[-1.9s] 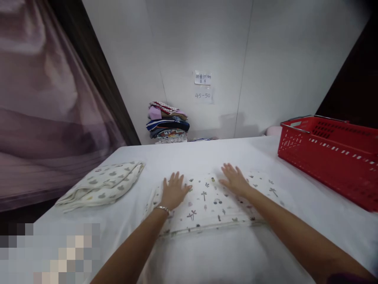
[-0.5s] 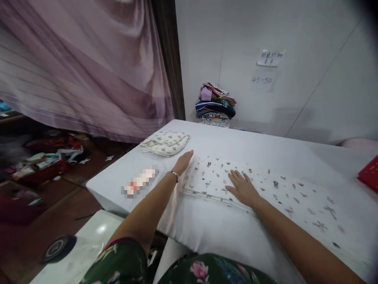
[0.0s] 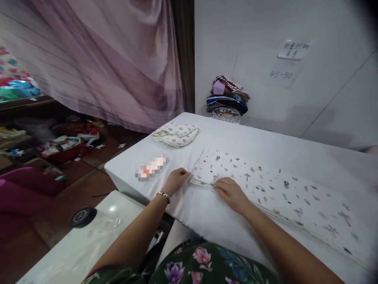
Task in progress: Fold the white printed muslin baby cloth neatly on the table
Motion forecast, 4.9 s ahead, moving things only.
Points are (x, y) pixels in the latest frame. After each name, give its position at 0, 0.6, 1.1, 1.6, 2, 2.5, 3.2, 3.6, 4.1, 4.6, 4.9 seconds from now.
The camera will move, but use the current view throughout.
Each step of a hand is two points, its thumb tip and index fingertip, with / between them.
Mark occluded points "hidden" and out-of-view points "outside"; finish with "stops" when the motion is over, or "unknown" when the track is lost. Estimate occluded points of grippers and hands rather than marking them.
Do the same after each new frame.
white printed muslin baby cloth: (269, 190) (263, 187) (260, 186) stops
left hand: (190, 174)/(187, 178) (191, 180)/(190, 181) (190, 180)/(190, 181) (191, 183)/(190, 181) (191, 182)/(190, 181) (191, 181)/(191, 182) (190, 181)/(190, 182) (190, 178)/(191, 181) (189, 181)/(190, 181) (190, 183)/(189, 184) (190, 178)/(189, 181)
right hand: (217, 188)/(213, 187) (200, 179)/(200, 182) (197, 180)/(198, 183) (196, 181)/(197, 182) stops

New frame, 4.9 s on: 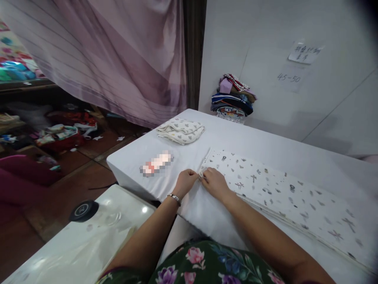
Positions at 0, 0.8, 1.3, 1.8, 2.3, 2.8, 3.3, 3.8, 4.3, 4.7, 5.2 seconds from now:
left hand: (197, 177)/(196, 179) (197, 180)/(195, 181) (196, 181)/(195, 180) (197, 180)/(196, 180) (194, 175)/(193, 173) (197, 177)/(195, 178) (203, 177)/(201, 170) (204, 178)/(205, 174) (206, 173)/(203, 175) stops
right hand: (202, 179)/(205, 180) (204, 178)/(204, 178) (203, 180)/(203, 180) (205, 177)/(205, 178) (205, 174)/(208, 176) (204, 175)/(206, 177) (203, 180)/(203, 181) (204, 180)/(202, 180) (238, 195)/(232, 189) (247, 198)/(241, 194) (246, 200)/(241, 195)

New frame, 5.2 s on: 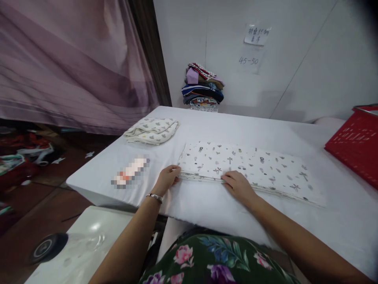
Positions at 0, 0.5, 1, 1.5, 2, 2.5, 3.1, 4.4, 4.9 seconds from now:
left hand: (182, 169)/(180, 170) (182, 168)/(180, 170) (181, 168)/(180, 170) (180, 169)/(180, 170) (179, 172)/(179, 172) (180, 171)/(174, 163) (198, 181)/(198, 166) stops
right hand: (224, 182)/(220, 179) (227, 178)/(222, 177) (229, 183)/(225, 184) (231, 184)/(226, 186) (227, 187)/(219, 183) (215, 199)/(210, 183) (249, 185)/(242, 180) (263, 188)/(258, 184) (265, 187)/(259, 184)

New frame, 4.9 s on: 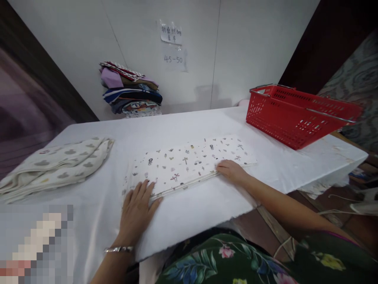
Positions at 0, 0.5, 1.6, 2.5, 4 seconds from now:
right hand: (220, 171)/(215, 171) (221, 172)/(214, 171) (220, 172)/(219, 173) (224, 176)/(222, 177) (251, 157)/(254, 159)

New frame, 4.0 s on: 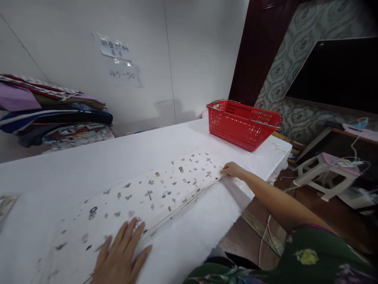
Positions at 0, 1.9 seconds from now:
left hand: (145, 250)/(143, 223) (59, 260)/(37, 269)

